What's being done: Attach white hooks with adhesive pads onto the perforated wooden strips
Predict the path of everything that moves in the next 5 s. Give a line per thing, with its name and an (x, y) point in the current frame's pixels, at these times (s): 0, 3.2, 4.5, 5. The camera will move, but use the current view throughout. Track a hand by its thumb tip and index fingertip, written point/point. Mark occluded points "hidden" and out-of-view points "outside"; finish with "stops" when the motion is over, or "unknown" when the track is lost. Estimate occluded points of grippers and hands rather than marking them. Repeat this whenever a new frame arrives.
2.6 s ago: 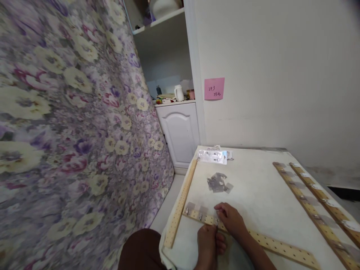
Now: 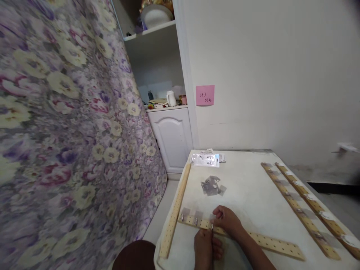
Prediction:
perforated wooden strip: (239, 234) (232, 223) stops
clear adhesive hook: (212, 222) (212, 207) stops
clear adhesive hook: (222, 190) (233, 211) (225, 214) (226, 215)
left hand: (209, 226)/(213, 233) (225, 225)/(224, 230) (221, 218)/(224, 224) (221, 219)/(224, 226)
right hand: (214, 223)/(214, 216) (236, 207)/(235, 207) (229, 208)/(224, 207) (230, 209)/(225, 208)

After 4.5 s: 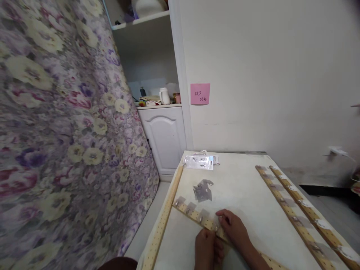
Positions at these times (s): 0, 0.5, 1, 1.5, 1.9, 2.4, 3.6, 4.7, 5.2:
right hand: (222, 218)/(217, 215) (223, 219)/(217, 217) (223, 220)/(218, 217) (224, 219)/(218, 217) (224, 219)/(218, 217) (221, 219)/(219, 218) (220, 222)/(219, 217) (216, 205)/(215, 201) (215, 193)/(216, 194)

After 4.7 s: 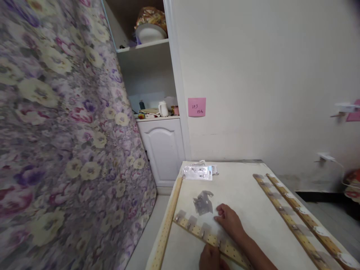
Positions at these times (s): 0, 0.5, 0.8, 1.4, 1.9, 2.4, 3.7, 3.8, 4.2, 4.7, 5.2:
perforated wooden strip: (222, 247) (222, 247) (222, 247) (222, 247) (222, 247) (222, 247) (227, 250) (227, 250) (228, 249) (228, 249) (231, 250)
clear adhesive hook: hidden (212, 202) (224, 212) (235, 235) (233, 235) (247, 258) (241, 250) stops
right hand: (218, 218)/(217, 214) (217, 205)/(218, 206) (230, 211)/(231, 214) (239, 234)/(237, 236) (245, 243)/(241, 239) (243, 241)/(247, 246) (246, 244)/(242, 243) (246, 245)/(242, 243) (244, 244)/(243, 244) (244, 250)/(243, 244) (244, 252)/(241, 242)

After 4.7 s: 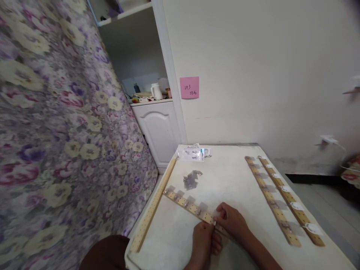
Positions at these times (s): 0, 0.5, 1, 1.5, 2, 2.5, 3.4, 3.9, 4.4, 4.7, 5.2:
clear adhesive hook: hidden hidden hidden hidden (189, 184) (218, 207) (240, 234) (235, 229) stops
left hand: (215, 219)/(216, 231) (216, 219)/(217, 228) (212, 225)/(211, 234) (185, 186)/(188, 186) (187, 187)/(190, 189) (214, 216)/(218, 218) (241, 239)/(236, 245) (234, 234)/(235, 241) (234, 232)/(234, 241) (233, 233)/(234, 241) (232, 236)/(234, 241)
right hand: (218, 219)/(219, 214) (218, 220)/(217, 212) (226, 214)/(223, 213) (226, 215)/(223, 212) (225, 214)/(223, 212) (225, 206)/(223, 207) (247, 232)/(236, 227) (242, 226)/(231, 221) (239, 223)/(230, 219) stops

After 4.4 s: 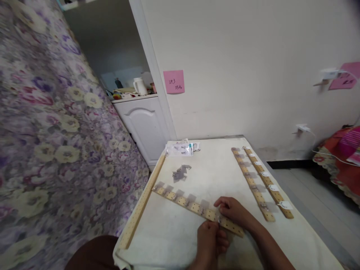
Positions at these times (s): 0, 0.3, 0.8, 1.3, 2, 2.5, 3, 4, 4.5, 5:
left hand: (218, 219)/(219, 227) (218, 220)/(219, 227) (217, 223)/(219, 227) (217, 220)/(219, 227) (217, 219)/(218, 227) (218, 221)/(221, 226) (221, 227)/(219, 232) (172, 170)/(174, 173) (166, 169)/(168, 170) (168, 173)/(170, 175)
right hand: (223, 210)/(215, 207) (223, 210)/(216, 207) (223, 210)/(216, 208) (221, 215)/(216, 208) (221, 216)/(216, 208) (222, 218)/(217, 209) (220, 211)/(219, 207) (219, 201)/(220, 201) stops

